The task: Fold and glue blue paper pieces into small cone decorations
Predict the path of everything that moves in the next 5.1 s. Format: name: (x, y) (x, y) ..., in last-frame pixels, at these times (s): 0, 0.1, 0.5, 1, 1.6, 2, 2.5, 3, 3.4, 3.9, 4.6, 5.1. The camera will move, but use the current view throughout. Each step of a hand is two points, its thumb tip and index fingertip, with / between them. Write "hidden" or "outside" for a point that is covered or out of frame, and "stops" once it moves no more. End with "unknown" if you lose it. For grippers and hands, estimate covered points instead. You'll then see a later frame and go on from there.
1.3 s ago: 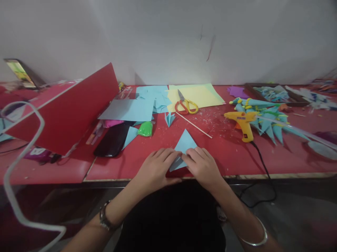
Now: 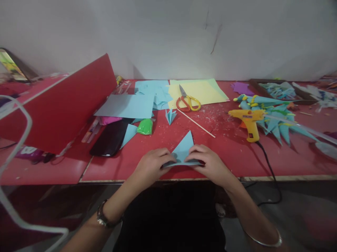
left hand: (172, 164)/(173, 163) (171, 165)/(175, 164) (174, 159)/(168, 159) (166, 155)/(165, 151) (164, 167)/(178, 162) (159, 179)/(167, 164) (154, 174)/(165, 163) (149, 172)/(164, 164) (148, 170)/(165, 163) (165, 169)/(174, 167) (175, 172)/(174, 166) (175, 163)/(169, 165)
right hand: (188, 162)/(185, 163) (191, 163)/(185, 164) (186, 156)/(190, 159) (186, 152)/(194, 158) (186, 153)/(192, 156) (188, 154)/(186, 147) (200, 165)/(182, 162) (218, 165)/(199, 161) (186, 160)/(181, 144) (195, 166)/(187, 162) (198, 167)/(193, 162) (194, 161)/(195, 163)

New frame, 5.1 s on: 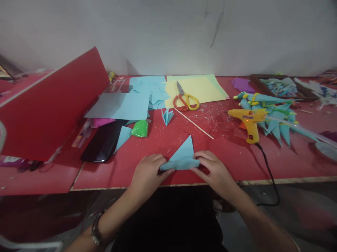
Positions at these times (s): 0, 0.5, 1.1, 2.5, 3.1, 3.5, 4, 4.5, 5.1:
light blue folded paper sheet: (183, 155) (184, 156) (184, 154) (181, 156) (181, 155) (181, 155) (183, 154) (176, 150) (173, 150)
left hand: (172, 168)/(166, 170) (170, 165)/(164, 167) (176, 173)/(186, 171) (174, 171)/(165, 172) (167, 168)/(160, 170) (165, 169)/(157, 174) (165, 172)/(184, 169) (162, 174)/(176, 164) (152, 180)/(160, 164)
right hand: (191, 166)/(192, 167) (191, 164)/(194, 168) (190, 163)/(193, 167) (187, 166)/(191, 167) (187, 164)/(192, 165) (194, 164)/(190, 161) (199, 165)/(188, 150) (197, 167)/(181, 157) (195, 171)/(177, 162)

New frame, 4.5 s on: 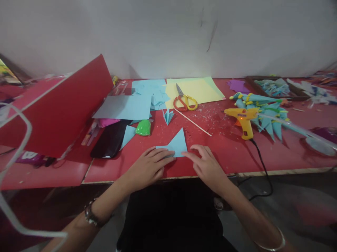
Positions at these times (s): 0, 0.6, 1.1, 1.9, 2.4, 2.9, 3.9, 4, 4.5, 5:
light blue folded paper sheet: (177, 146) (175, 146) (173, 147) (175, 153) (182, 151) (183, 153) (183, 156) stops
light blue paper strip: hidden hidden hidden hidden hidden hidden (190, 152) (191, 152) (193, 151) (197, 154)
left hand: (165, 168)/(177, 159) (156, 173)/(163, 159) (150, 174)/(156, 160) (168, 154)/(173, 148) (174, 155)/(177, 144) (177, 151)/(181, 139) stops
right hand: (197, 161)/(182, 152) (195, 165)/(178, 157) (180, 157)/(174, 140) (182, 145)/(177, 150) (188, 136)/(183, 139) (189, 142)/(188, 142) (193, 149)/(189, 145) (194, 149)/(190, 147) (195, 154)/(193, 148) (201, 158)/(194, 158)

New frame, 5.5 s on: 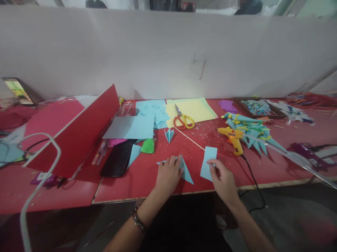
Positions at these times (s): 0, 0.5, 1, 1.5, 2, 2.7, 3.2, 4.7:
light blue folded paper sheet: (185, 172) (178, 168) (177, 168) (177, 168) (168, 159) (176, 178) (174, 173) (171, 170)
light blue paper strip: (209, 162) (171, 117) (152, 73) (159, 115) hidden hidden hidden hidden
left hand: (179, 168)/(180, 155) (172, 172)/(170, 159) (172, 173)/(171, 160) (168, 173)/(168, 169) (163, 162)/(160, 160) (164, 180)/(172, 175) (167, 188)/(169, 178) (159, 176)/(161, 171)
right hand: (210, 166)/(206, 164) (173, 113)/(169, 107) (160, 77)/(152, 73) (165, 111)/(161, 111) (174, 138)/(163, 142) (189, 180)/(184, 179) (188, 177)/(183, 178) (178, 163)/(182, 168)

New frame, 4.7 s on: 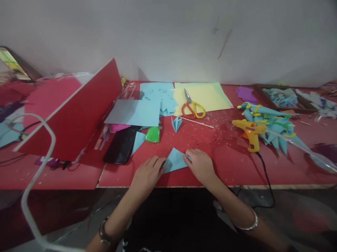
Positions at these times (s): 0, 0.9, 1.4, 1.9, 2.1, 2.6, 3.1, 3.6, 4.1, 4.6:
light blue folded paper sheet: (175, 161) (179, 161) (174, 163) (174, 161) (176, 161) (178, 161) (173, 174) (178, 189) (187, 171) (180, 174)
left hand: (163, 167)/(165, 161) (170, 170)/(180, 161) (163, 175)/(176, 156) (161, 175)/(174, 156) (162, 175)/(174, 155) (162, 175)/(174, 155) (168, 186)/(177, 162) (175, 174)/(173, 181) (148, 160)/(146, 166) (176, 172)/(167, 176)
right hand: (184, 155)/(187, 159) (184, 154)/(186, 158) (183, 159)/(177, 155) (184, 174)/(173, 171) (194, 172)/(182, 169) (214, 167)/(200, 163) (180, 188)/(175, 173) (180, 175)/(186, 182) (195, 164)/(198, 172) (185, 169)/(184, 171)

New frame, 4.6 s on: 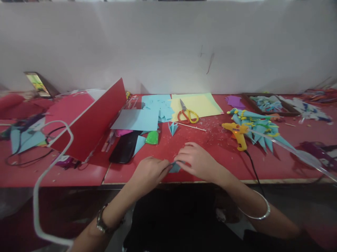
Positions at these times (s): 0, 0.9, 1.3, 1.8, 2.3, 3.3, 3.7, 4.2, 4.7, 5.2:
light blue folded paper sheet: (175, 168) (175, 163) (175, 168) (185, 146) (167, 151) (177, 157) (179, 150) (178, 148) (176, 146) (176, 149)
left hand: (171, 166)/(164, 172) (165, 160)/(157, 169) (171, 155)/(169, 161) (151, 149)/(152, 152) (173, 159)/(174, 142) (166, 156)/(162, 179) (168, 161)/(174, 148) (169, 153)/(164, 144) (173, 151)/(173, 157) (174, 156)/(172, 160)
right hand: (178, 162)/(178, 166) (188, 150)/(184, 149) (177, 157)/(179, 161) (195, 145)/(197, 151) (177, 153)/(175, 156) (198, 164)/(184, 152) (195, 152)/(193, 156) (188, 153)/(193, 157) (180, 156)/(181, 151) (177, 157)/(176, 157)

